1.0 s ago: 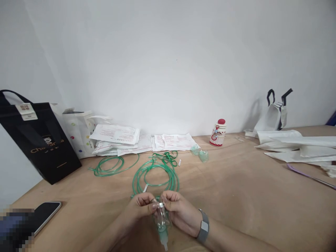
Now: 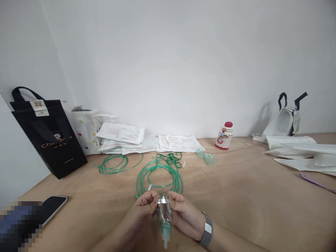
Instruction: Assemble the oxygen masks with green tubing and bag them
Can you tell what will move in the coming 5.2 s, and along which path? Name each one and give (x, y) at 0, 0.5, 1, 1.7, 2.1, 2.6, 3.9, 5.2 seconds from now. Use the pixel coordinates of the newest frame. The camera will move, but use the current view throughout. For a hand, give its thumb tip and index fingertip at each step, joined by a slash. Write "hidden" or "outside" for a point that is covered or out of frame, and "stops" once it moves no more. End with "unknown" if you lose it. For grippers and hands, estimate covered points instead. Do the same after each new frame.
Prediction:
clear oxygen mask: (165, 216) (168, 214) (166, 223) (164, 223) (157, 229) (153, 230) hidden (161, 198)
green elastic strap: (173, 160) (173, 160) (173, 160) (170, 159) (175, 163) (200, 152) (192, 180) (194, 191)
bunch of green elastic straps: (169, 160) (169, 160) (169, 160) (169, 160) (168, 160) (170, 162) (181, 173) (181, 173)
left hand: (160, 201)/(158, 206) (158, 196)/(161, 204) (170, 231)/(166, 219) (171, 231)/(165, 218) (159, 191)/(159, 212) (166, 203)/(156, 215) unknown
right hand: (168, 201)/(169, 204) (172, 196)/(169, 199) (172, 186)/(167, 186) (170, 164)/(172, 166) (182, 163)/(181, 166) (220, 149)/(218, 142) (214, 122)/(210, 129) (165, 191)/(165, 199)

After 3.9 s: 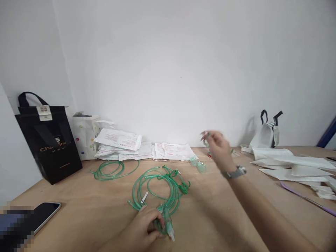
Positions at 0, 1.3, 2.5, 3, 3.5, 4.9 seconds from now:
clear oxygen mask: hidden (156, 203) (156, 207) (156, 206) (155, 209) (153, 211)
green elastic strap: (185, 185) (186, 195) (188, 198) stops
right hand: (204, 134)/(201, 140) (160, 196)/(160, 204) (160, 202)/(160, 211) (159, 204)/(159, 212) (159, 204)/(160, 212) (160, 206)/(157, 214)

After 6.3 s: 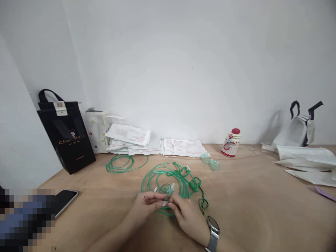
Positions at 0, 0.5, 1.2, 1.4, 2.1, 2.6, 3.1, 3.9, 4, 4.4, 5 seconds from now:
clear oxygen mask: (166, 196) (166, 205) (165, 204) (165, 203) (165, 205) (164, 203) (163, 202) (165, 217) (166, 218) (170, 217) (164, 223)
green elastic strap: (203, 202) (204, 202) (204, 202) (204, 202) (204, 203) (205, 202) (208, 202) (180, 210) (180, 210) (178, 214) (169, 218)
left hand: (166, 203)/(167, 196) (166, 201)/(169, 196) (165, 200)/(166, 197) (164, 201)/(166, 197) (166, 201)/(166, 198) (166, 202)/(167, 199) (163, 199)/(161, 209) (162, 194)/(159, 202) (163, 194)/(159, 203) (162, 192)/(158, 202) (167, 203)/(169, 197)
right hand: (171, 202)/(170, 208) (172, 201)/(169, 206) (171, 202)/(169, 208) (171, 202)/(169, 209) (170, 204)/(167, 210) (170, 201)/(166, 208) (167, 204)/(166, 206) (170, 198)/(175, 204) (171, 197)/(175, 203) (175, 201)/(178, 205) (167, 201)/(168, 209)

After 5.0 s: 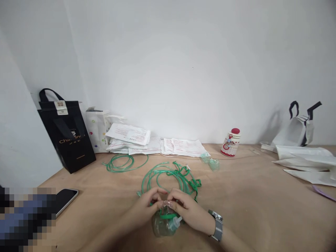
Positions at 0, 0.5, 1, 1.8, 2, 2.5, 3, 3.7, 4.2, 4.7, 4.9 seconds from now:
clear oxygen mask: (165, 221) (144, 184) (144, 184) (145, 185) (143, 183) (156, 186) (161, 189) (162, 189) (161, 196) (166, 208) (166, 211)
green elastic strap: (169, 216) (169, 179) (173, 174) (180, 175) (179, 174) (171, 202) (162, 224) (171, 229) (174, 227) (172, 233) (172, 236)
left hand: (167, 202)/(169, 196) (142, 174)/(144, 172) (140, 176)/(142, 174) (144, 178)/(145, 177) (139, 178)/(141, 176) (148, 184)/(150, 182) (152, 190)/(154, 186) (154, 183)/(159, 184) (156, 190)/(159, 191) (163, 194)/(161, 203) (165, 197)/(163, 207)
right hand: (167, 200)/(169, 208) (179, 189)/(184, 193) (202, 172)/(201, 172) (219, 163)/(221, 162) (220, 165)/(223, 163) (184, 177)/(181, 180) (175, 187)/(173, 195) (177, 184)/(177, 187) (182, 179)/(181, 186) (172, 188)/(175, 195) (170, 191)/(173, 198)

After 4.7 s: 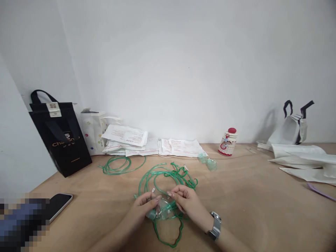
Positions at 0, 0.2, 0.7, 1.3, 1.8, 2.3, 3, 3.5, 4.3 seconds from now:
clear oxygen mask: (162, 210) (162, 213) (162, 214) (162, 214) (163, 215) (160, 222) (163, 226) (163, 208) (132, 169)
green elastic strap: (169, 237) (169, 239) (169, 239) (169, 239) (170, 239) (167, 241) (167, 244) (169, 231) (143, 186)
large coil of green tubing: (162, 190) (162, 190) (162, 190) (162, 190) (162, 190) (162, 190) (162, 190) (162, 190) (175, 177)
small coil of green tubing: (166, 183) (166, 183) (166, 183) (166, 183) (166, 183) (166, 183) (166, 183) (166, 183) (183, 174)
bunch of green elastic straps: (184, 176) (184, 176) (184, 176) (184, 176) (184, 176) (184, 176) (184, 176) (184, 176) (198, 178)
left hand: (160, 196)/(158, 205) (161, 199)/(160, 209) (162, 200)/(160, 210) (161, 200)/(160, 210) (162, 200)/(160, 210) (161, 197)/(160, 214) (165, 206)/(161, 215) (155, 191)/(158, 202) (125, 168)/(126, 166)
right hand: (168, 190)/(172, 196) (167, 193)/(170, 200) (167, 196)/(168, 201) (166, 197)/(168, 202) (166, 196)/(166, 203) (161, 218)/(166, 215) (167, 211)/(169, 214) (180, 181)/(182, 192) (177, 186)/(177, 187)

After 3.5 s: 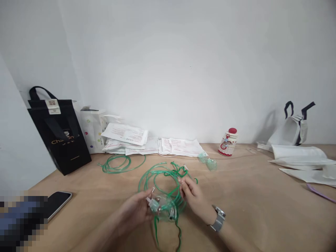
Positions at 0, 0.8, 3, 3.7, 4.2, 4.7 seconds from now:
clear oxygen mask: (163, 208) (132, 169) (130, 194) stops
green elastic strap: (169, 231) (143, 186) (128, 223) stops
large coil of green tubing: (162, 188) (176, 176) (182, 173) (182, 173) (188, 157) (207, 104)
small coil of green tubing: (166, 183) (183, 174) (187, 170) stops
bunch of green elastic straps: (182, 172) (199, 177) (203, 173) stops
left hand: (155, 191)/(158, 201) (125, 167)/(126, 165) unknown
right hand: (180, 180)/(182, 192) (177, 185)/(177, 187) (180, 184)/(179, 184) (180, 186)/(177, 188) unknown

